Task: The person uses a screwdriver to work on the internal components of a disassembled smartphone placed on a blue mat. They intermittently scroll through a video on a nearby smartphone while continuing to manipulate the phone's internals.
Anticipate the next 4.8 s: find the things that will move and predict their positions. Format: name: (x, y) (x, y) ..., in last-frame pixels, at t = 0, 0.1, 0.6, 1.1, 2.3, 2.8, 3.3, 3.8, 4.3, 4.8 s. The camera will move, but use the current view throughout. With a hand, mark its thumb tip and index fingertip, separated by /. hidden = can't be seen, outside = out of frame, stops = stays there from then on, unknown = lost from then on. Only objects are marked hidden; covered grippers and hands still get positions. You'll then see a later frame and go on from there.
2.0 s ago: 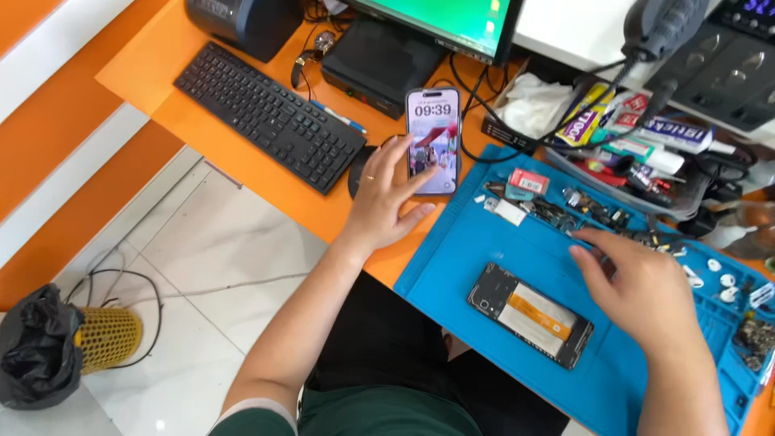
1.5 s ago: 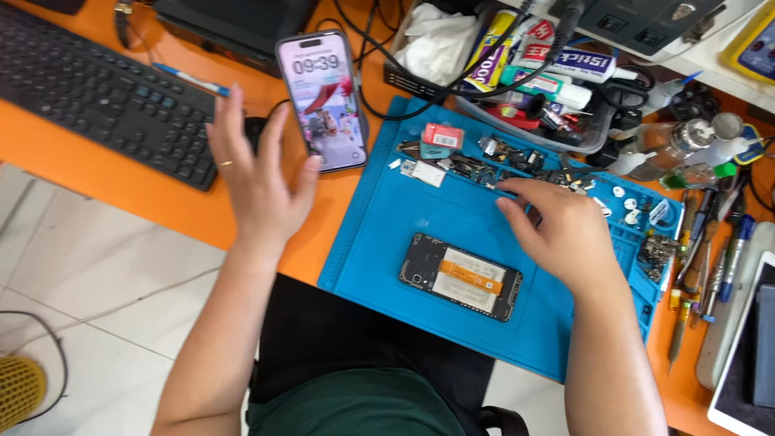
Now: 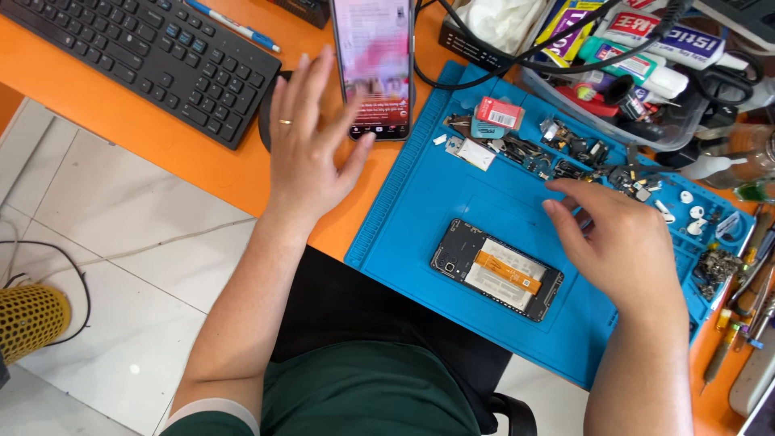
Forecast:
yellow and olive precision screwdriver: (721, 352) (721, 352) (721, 352) (721, 352) (721, 352) (721, 352) (721, 352) (737, 351) (755, 350) (659, 249)
left hand: (374, 129)/(365, 83) (368, 125)/(333, 70) (379, 139)/(380, 104) (374, 128)/(370, 82) (383, 160)/(375, 124) (386, 181)/(380, 157) (391, 185)/(388, 168) (418, 237)/(421, 219) (462, 287)/(486, 235) (467, 268)/(483, 220)
right hand: (552, 208)/(550, 186) (554, 209)/(552, 187) (550, 211)/(550, 188) (547, 209)/(548, 185) (651, 317)/(671, 289) (623, 345)/(618, 331) (623, 332)/(624, 326) outside (746, 361)/(753, 365) (661, 259)/(635, 235)

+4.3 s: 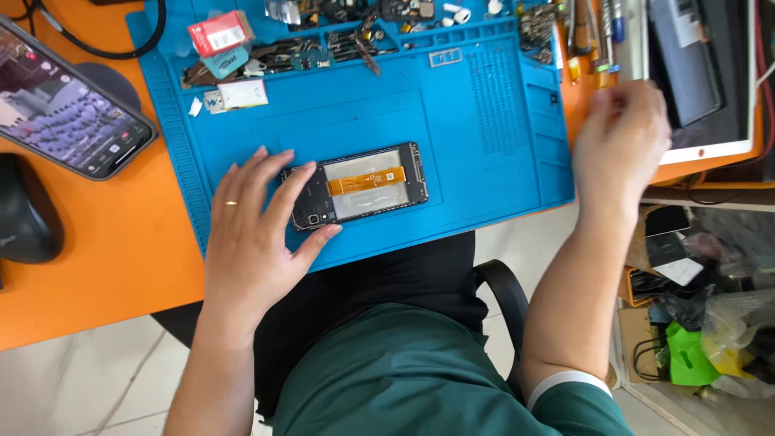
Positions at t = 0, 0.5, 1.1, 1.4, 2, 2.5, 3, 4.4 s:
yellow and olive precision screwdriver: (603, 85) (431, 64) (378, 65) (381, 72) (418, 14) (422, 25) (419, 23) (429, 55)
left hand: (336, 228)/(310, 167) (326, 209)/(298, 156) (271, 240)/(277, 230) (241, 233)/(249, 227) (377, 102)/(350, 55) (380, 102)/(380, 97) (373, 97)/(371, 101) (372, 98)/(367, 104)
right hand: (605, 99)/(611, 98) (431, 74)/(412, 65) (369, 82)/(369, 68) (373, 91)/(368, 74) (415, 17)/(423, 9) (423, 21)/(428, 20) (418, 26)/(425, 20) (412, 69)/(428, 41)

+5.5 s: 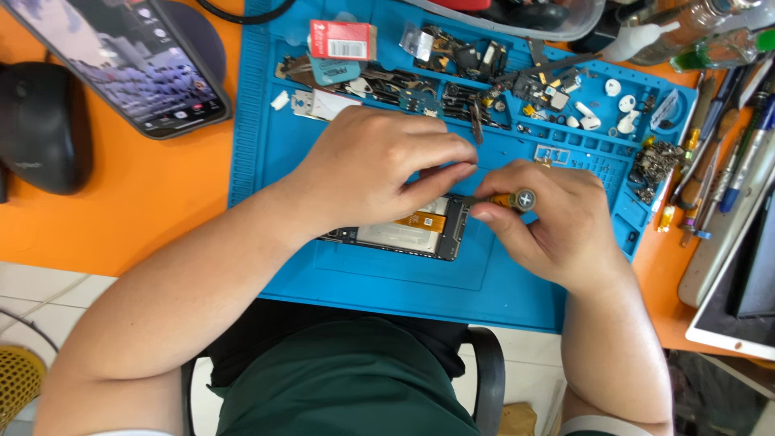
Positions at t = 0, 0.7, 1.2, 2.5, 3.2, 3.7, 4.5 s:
yellow and olive precision screwdriver: (499, 200) (474, 203) hidden hidden (482, 229) (485, 224) (479, 228)
left hand: (470, 170)/(469, 168) (464, 168)/(465, 168) (466, 196)/(459, 200) (467, 210)/(470, 209) (468, 229)/(464, 225) (482, 236)/(456, 219) (473, 233)/(476, 219)
right hand: (474, 212)/(483, 192) (493, 209)/(489, 200) (488, 205)/(483, 193) (496, 202)/(480, 188) (460, 242)/(492, 212) (485, 233)/(479, 205) (467, 234)/(474, 220)

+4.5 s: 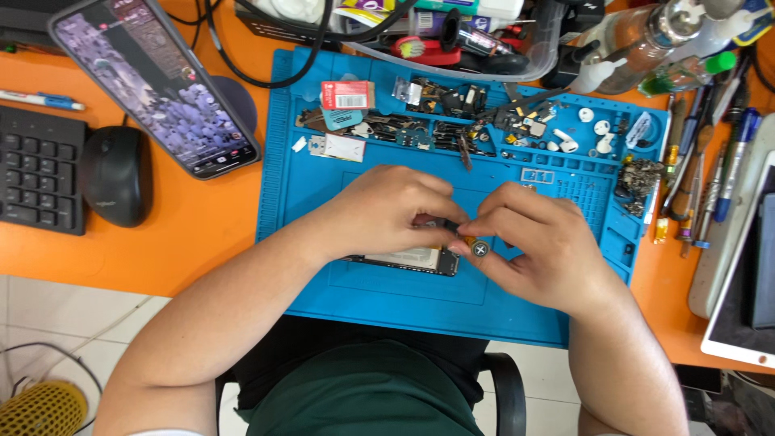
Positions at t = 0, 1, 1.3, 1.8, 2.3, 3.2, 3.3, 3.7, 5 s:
yellow and olive precision screwdriver: (467, 241) (473, 236) (472, 233) (466, 240) (465, 241) (458, 236) (460, 237) hidden (474, 220)
left hand: (464, 247)/(468, 235) (460, 230)/(465, 225) (455, 239)/(464, 222) (451, 225)/(453, 225) (451, 226)/(450, 224) (447, 221)/(446, 223) (447, 222)/(446, 224) (447, 221)/(451, 218) (455, 225)/(438, 220)
right hand: (457, 247)/(462, 234) (454, 243)/(456, 233) (450, 243)/(462, 226) (456, 239)/(447, 218) (447, 246)/(458, 234) (446, 238)/(443, 220) (450, 236)/(444, 222) (458, 226)/(441, 222) (467, 232)/(469, 203)

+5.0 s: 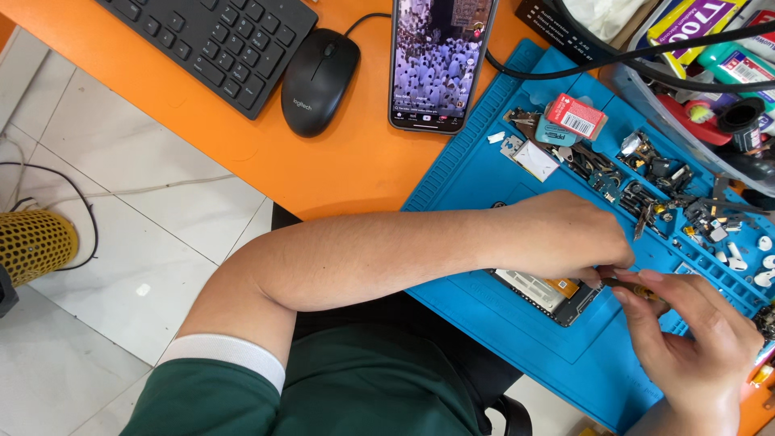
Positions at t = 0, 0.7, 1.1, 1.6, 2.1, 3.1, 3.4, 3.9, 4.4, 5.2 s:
yellow and olive precision screwdriver: (637, 289) (645, 293) (646, 293) (652, 293) (655, 296) (658, 294) (659, 293) (664, 294) (674, 292) (671, 292)
left hand: (593, 280)/(585, 269) (594, 279)/(587, 269) (596, 280)/(588, 268) (594, 282)/(588, 266) (596, 280)/(588, 265) (596, 282)/(592, 270) stops
right hand: (617, 295)/(645, 273) (622, 302)/(643, 275) (622, 295)/(646, 276) (620, 292)/(651, 275) (623, 283)/(635, 276) (629, 289)/(660, 271) (628, 290)/(664, 265) (635, 288)/(669, 260) (631, 294)/(668, 259) (636, 296)/(669, 257)

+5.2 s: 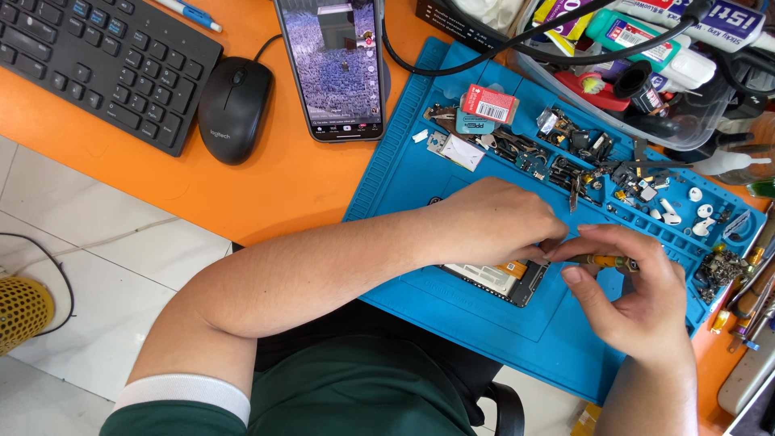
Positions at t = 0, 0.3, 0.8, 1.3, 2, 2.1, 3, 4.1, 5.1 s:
right hand: (565, 270)/(586, 228) (565, 266)/(592, 222) (565, 264)/(594, 219) (561, 266)/(592, 219) (562, 265)/(593, 218) (561, 266)/(592, 219) (559, 266)/(590, 218) (562, 270)/(599, 216) (557, 267)/(565, 253)

